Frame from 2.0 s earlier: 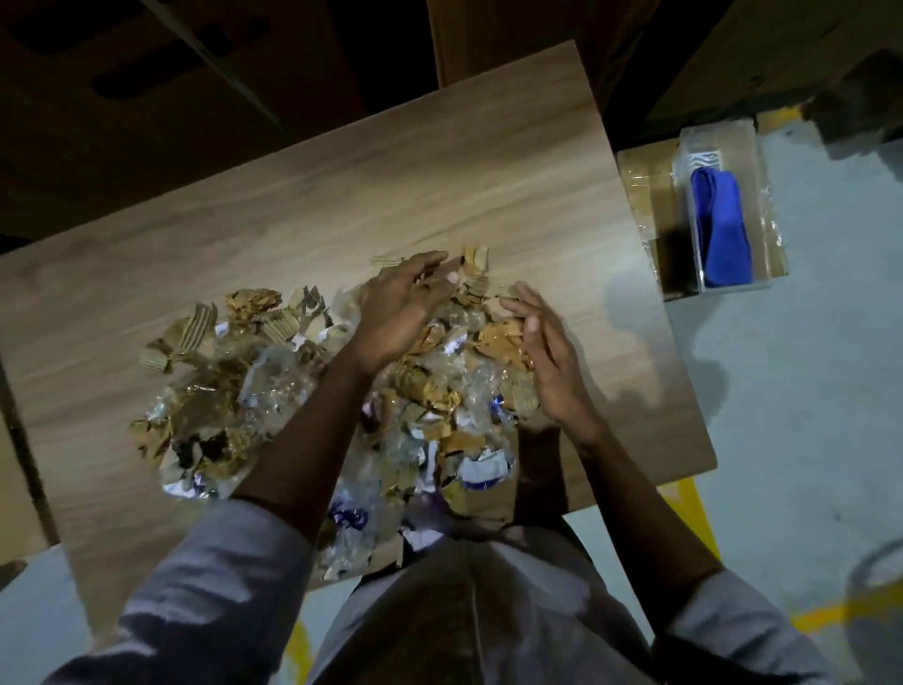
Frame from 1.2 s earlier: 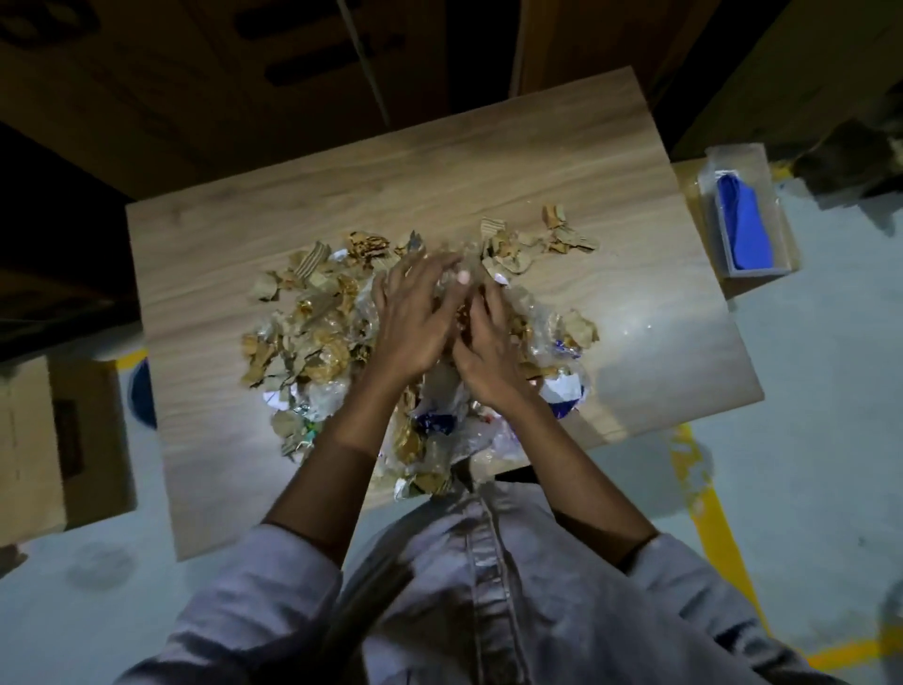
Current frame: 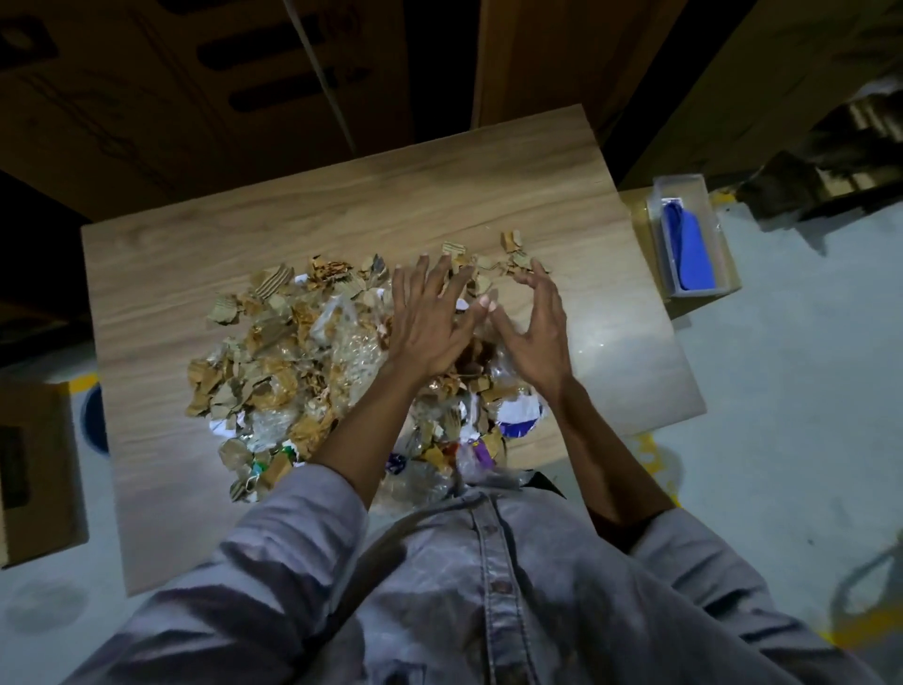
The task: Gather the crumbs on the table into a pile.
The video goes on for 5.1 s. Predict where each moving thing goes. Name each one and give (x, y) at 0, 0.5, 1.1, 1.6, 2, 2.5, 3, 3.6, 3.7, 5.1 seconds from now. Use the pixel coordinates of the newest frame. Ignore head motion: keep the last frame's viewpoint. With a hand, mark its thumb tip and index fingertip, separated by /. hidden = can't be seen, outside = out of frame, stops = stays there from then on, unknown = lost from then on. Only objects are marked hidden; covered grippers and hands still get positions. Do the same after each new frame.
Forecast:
pile of cardboard and plastic scraps: (364, 370) (372, 369) (367, 370) (372, 369) (372, 362) (364, 336) (362, 329) (356, 325) (356, 327) (338, 332)
left hand: (481, 297)/(467, 267) (530, 258)/(506, 234) (467, 316)/(433, 268) (437, 531)/(424, 463) (423, 482)/(417, 431) (411, 440)/(397, 391) (321, 466)/(267, 447) (353, 436)/(295, 413) (340, 443)/(286, 420) (362, 285)/(379, 281)
right hand: (491, 301)/(518, 271) (506, 256)/(510, 238) (456, 327)/(460, 274) (437, 518)/(488, 438) (427, 467)/(465, 414) (415, 421)/(441, 368) (439, 446)/(510, 401) (358, 440)/(433, 377) (367, 454)/(441, 382) (373, 302)/(379, 287)

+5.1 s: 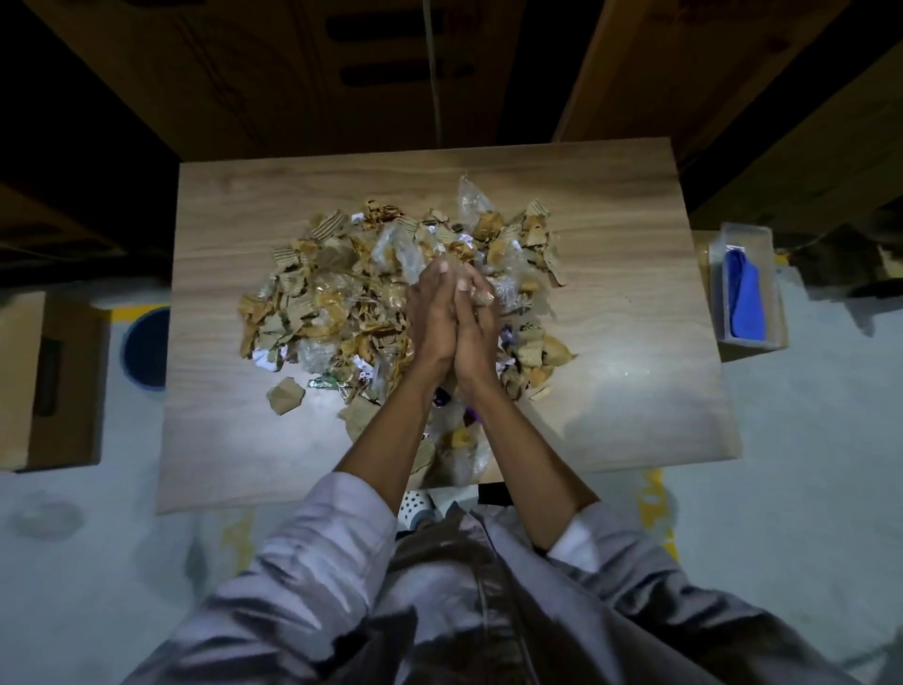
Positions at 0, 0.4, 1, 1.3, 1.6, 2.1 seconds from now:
clump of clear plastic and paper scraps: (459, 297) (425, 300) (364, 347) (367, 358) (367, 362) (372, 354)
left hand: (452, 263)/(458, 265) (411, 270)/(385, 247) (335, 313)/(356, 309) (341, 322)/(349, 321) (352, 339)/(365, 337) (386, 318)/(397, 305)
right hand: (455, 282)/(458, 271) (418, 289)/(443, 281) (332, 331)/(372, 318) (356, 338)/(378, 349) (361, 352)/(395, 330) (371, 340)/(400, 300)

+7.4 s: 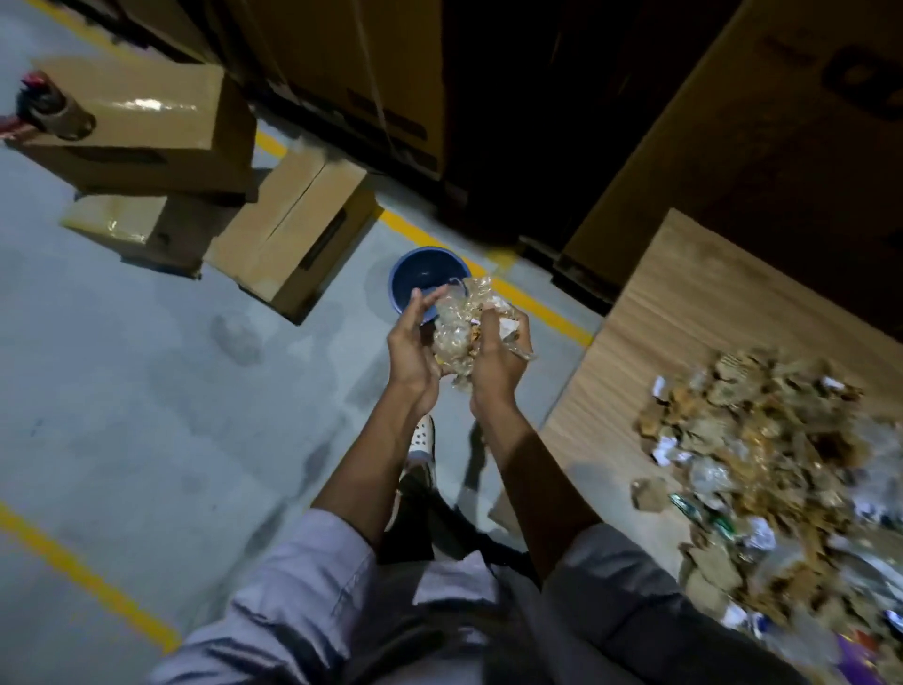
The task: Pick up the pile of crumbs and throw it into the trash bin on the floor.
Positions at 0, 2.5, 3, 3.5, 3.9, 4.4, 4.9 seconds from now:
pile of cardboard and plastic scraps: (783, 501) (783, 501) (783, 501) (816, 499) (800, 483) (802, 481) (826, 475)
clump of clear plastic and paper scraps: (468, 325) (435, 301) stops
left hand: (421, 295)/(447, 299) (514, 342)/(516, 332) (780, 641)/(789, 600) outside/(878, 604) (858, 601)/(767, 512) (854, 574)/(759, 510) outside/(864, 555)

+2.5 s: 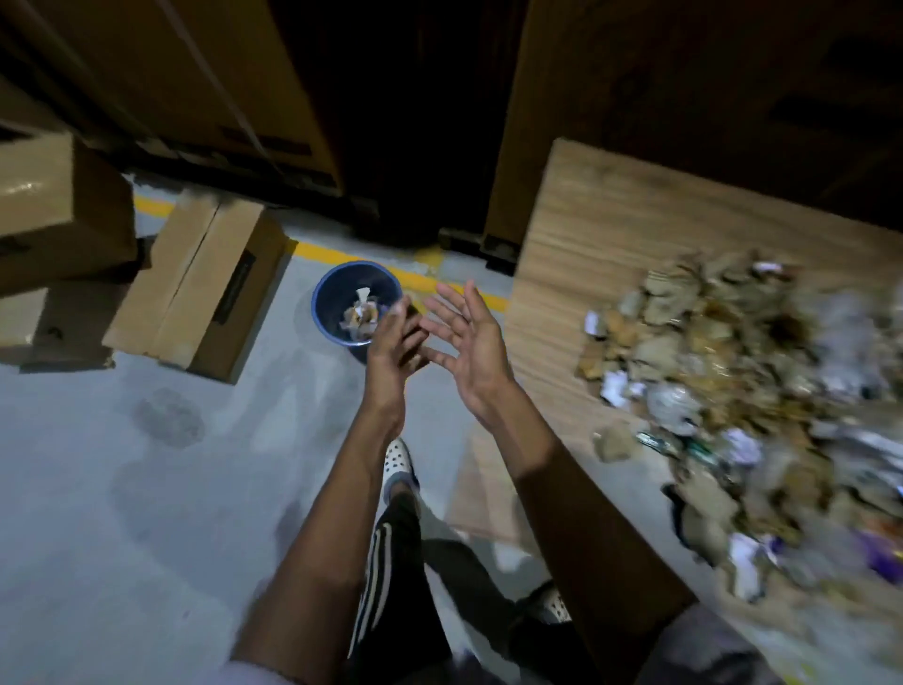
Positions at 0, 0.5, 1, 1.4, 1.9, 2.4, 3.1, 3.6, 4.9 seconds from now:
pile of cardboard and plastic scraps: (762, 417) (762, 417) (796, 395) (779, 386) (786, 384) (814, 369) (836, 391) (878, 408) outside
left hand: (408, 314)/(416, 305) (792, 562)/(786, 509) outside/(884, 483) (864, 487)/(738, 420) (851, 458)/(731, 422) outside/(855, 435) (863, 454)/(805, 412) (826, 450)/(741, 408) unknown

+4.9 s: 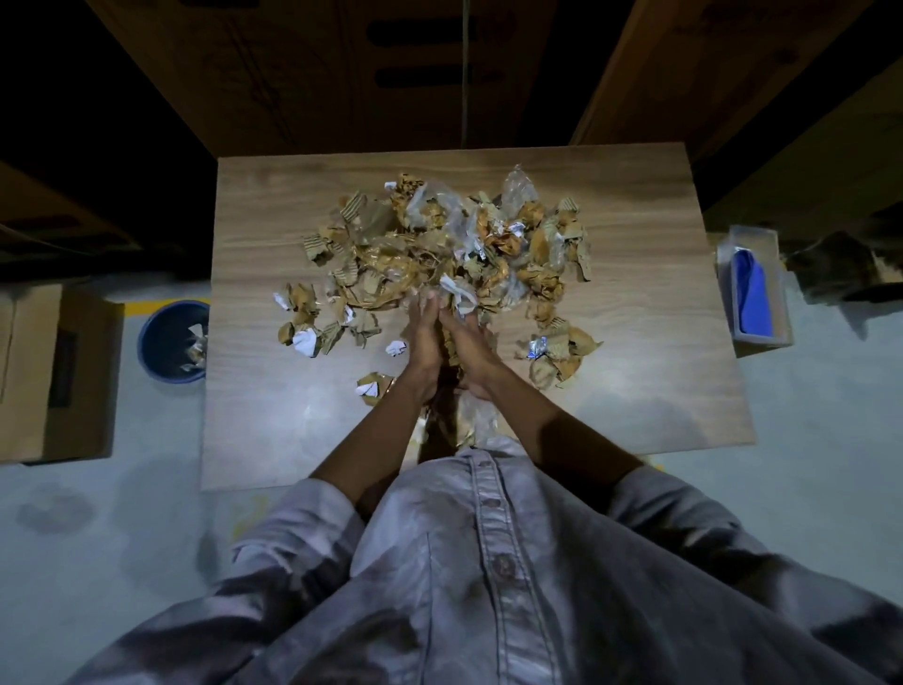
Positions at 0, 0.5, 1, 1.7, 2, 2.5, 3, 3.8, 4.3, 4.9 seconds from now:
clump of brown cardboard scraps: (446, 339) (452, 339) (448, 336) (457, 338) (455, 333) (462, 321) (462, 320) (462, 328) (463, 317) (515, 327)
right hand: (438, 303)/(462, 308) (441, 312)/(483, 310) (438, 314)/(486, 303) (456, 311)/(467, 329) (451, 326)/(460, 331) (447, 330)/(465, 278) (445, 328)/(477, 320) (438, 298)/(460, 308) (466, 285)/(465, 269) (517, 305)/(509, 288)

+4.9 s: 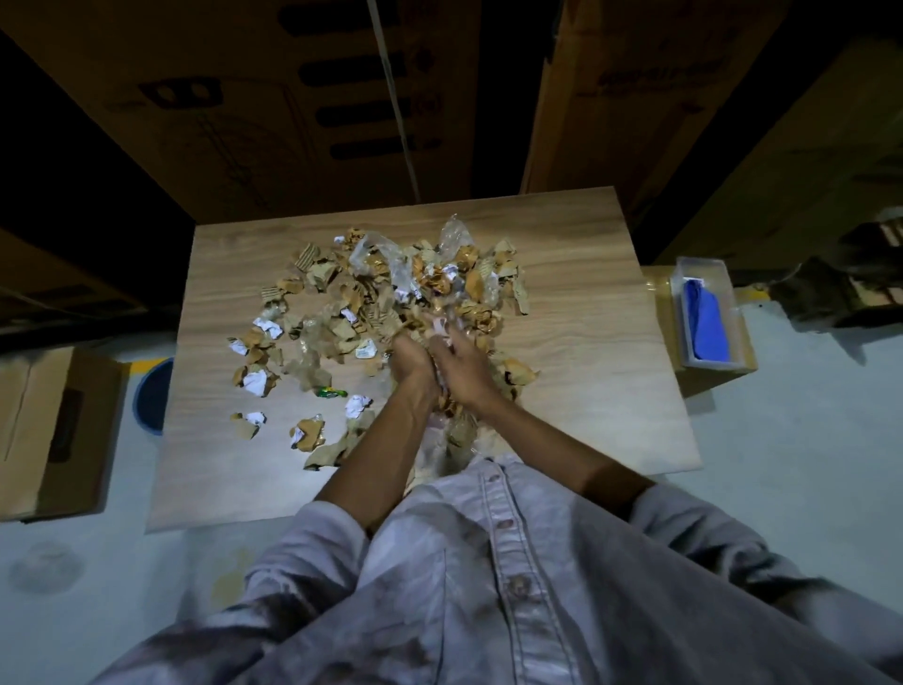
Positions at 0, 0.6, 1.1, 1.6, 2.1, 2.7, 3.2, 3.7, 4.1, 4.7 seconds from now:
clump of brown cardboard scraps: (435, 356) (468, 363) (465, 355) (447, 354) (353, 372) (228, 412) (60, 414) (48, 382) (133, 387) (168, 398)
left hand: (409, 325)/(430, 341) (443, 342)/(471, 342) (438, 335)/(465, 335) (428, 337)/(443, 341) (344, 352)/(348, 356) (213, 380)/(248, 374) (20, 399)/(83, 383) (47, 383)/(83, 380) (128, 381)/(145, 378) (151, 394)/(172, 397)
right hand: (427, 335)/(426, 320) (451, 342)/(460, 336) (441, 334)/(458, 336) (428, 333)/(448, 341) (326, 351)/(363, 314) (222, 379)/(230, 392) (23, 416)/(70, 394) (18, 372)/(40, 369) (137, 380)/(133, 385) (174, 378)/(176, 385)

